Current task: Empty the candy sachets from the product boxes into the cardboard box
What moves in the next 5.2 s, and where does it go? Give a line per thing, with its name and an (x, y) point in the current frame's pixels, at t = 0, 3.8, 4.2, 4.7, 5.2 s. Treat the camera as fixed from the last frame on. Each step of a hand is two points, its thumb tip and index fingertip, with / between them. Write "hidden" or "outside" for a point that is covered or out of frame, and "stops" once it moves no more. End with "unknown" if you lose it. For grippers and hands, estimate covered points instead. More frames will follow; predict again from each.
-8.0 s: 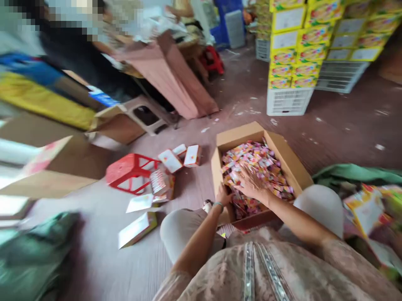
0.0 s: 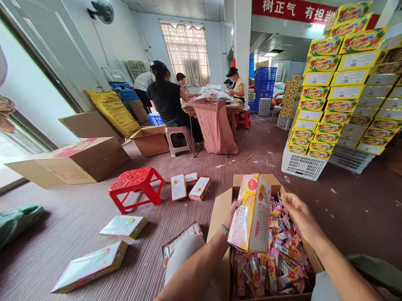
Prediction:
pink and yellow grapefruit candy box: hidden (251, 198) (258, 196) (252, 206) (251, 208)
right hand: (285, 205)/(282, 205) (265, 211)/(269, 214) (277, 200)/(267, 206) (237, 241)/(238, 231) (248, 229)/(249, 230)

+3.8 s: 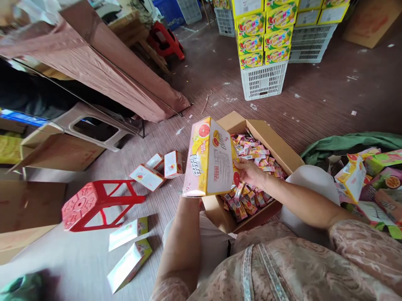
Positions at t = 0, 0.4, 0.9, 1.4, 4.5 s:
pink and yellow grapefruit candy box: (211, 157) (217, 152) (217, 163) (217, 166) hidden
left hand: (188, 153)/(203, 152) (199, 161)/(205, 156) (194, 168)/(200, 166) (198, 171)/(202, 164) (202, 208)/(186, 202)
right hand: (230, 163)/(236, 162) (235, 150)/(229, 158) (211, 209)/(210, 197) (222, 187)/(224, 184) unknown

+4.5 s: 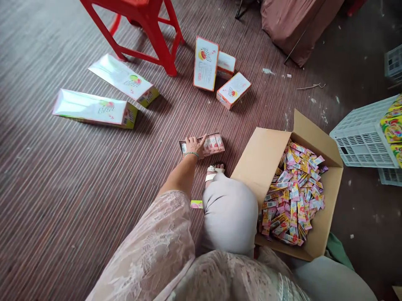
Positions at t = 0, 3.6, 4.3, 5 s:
peach and white candy box: (203, 145) (334, 193) (333, 217) (314, 171)
left hand: (209, 158)/(203, 136) (339, 181)/(325, 177) (341, 200)/(330, 176) (321, 156)/(314, 151)

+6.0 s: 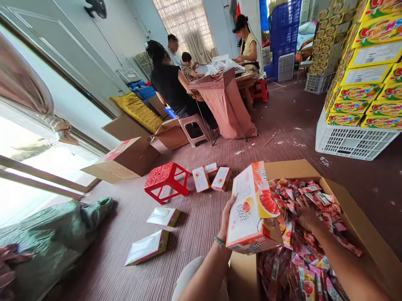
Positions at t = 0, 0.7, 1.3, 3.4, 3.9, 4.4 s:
peach and white candy box: (253, 208) (261, 205) (261, 206) outside outside hidden
left hand: (237, 196)/(249, 197) (244, 193)/(255, 190) (246, 194)/(259, 192) (292, 258)/(279, 254) (285, 256)/(278, 243) (207, 245)/(207, 233)
right hand: (294, 213)/(288, 201) (302, 229)/(301, 214) unknown

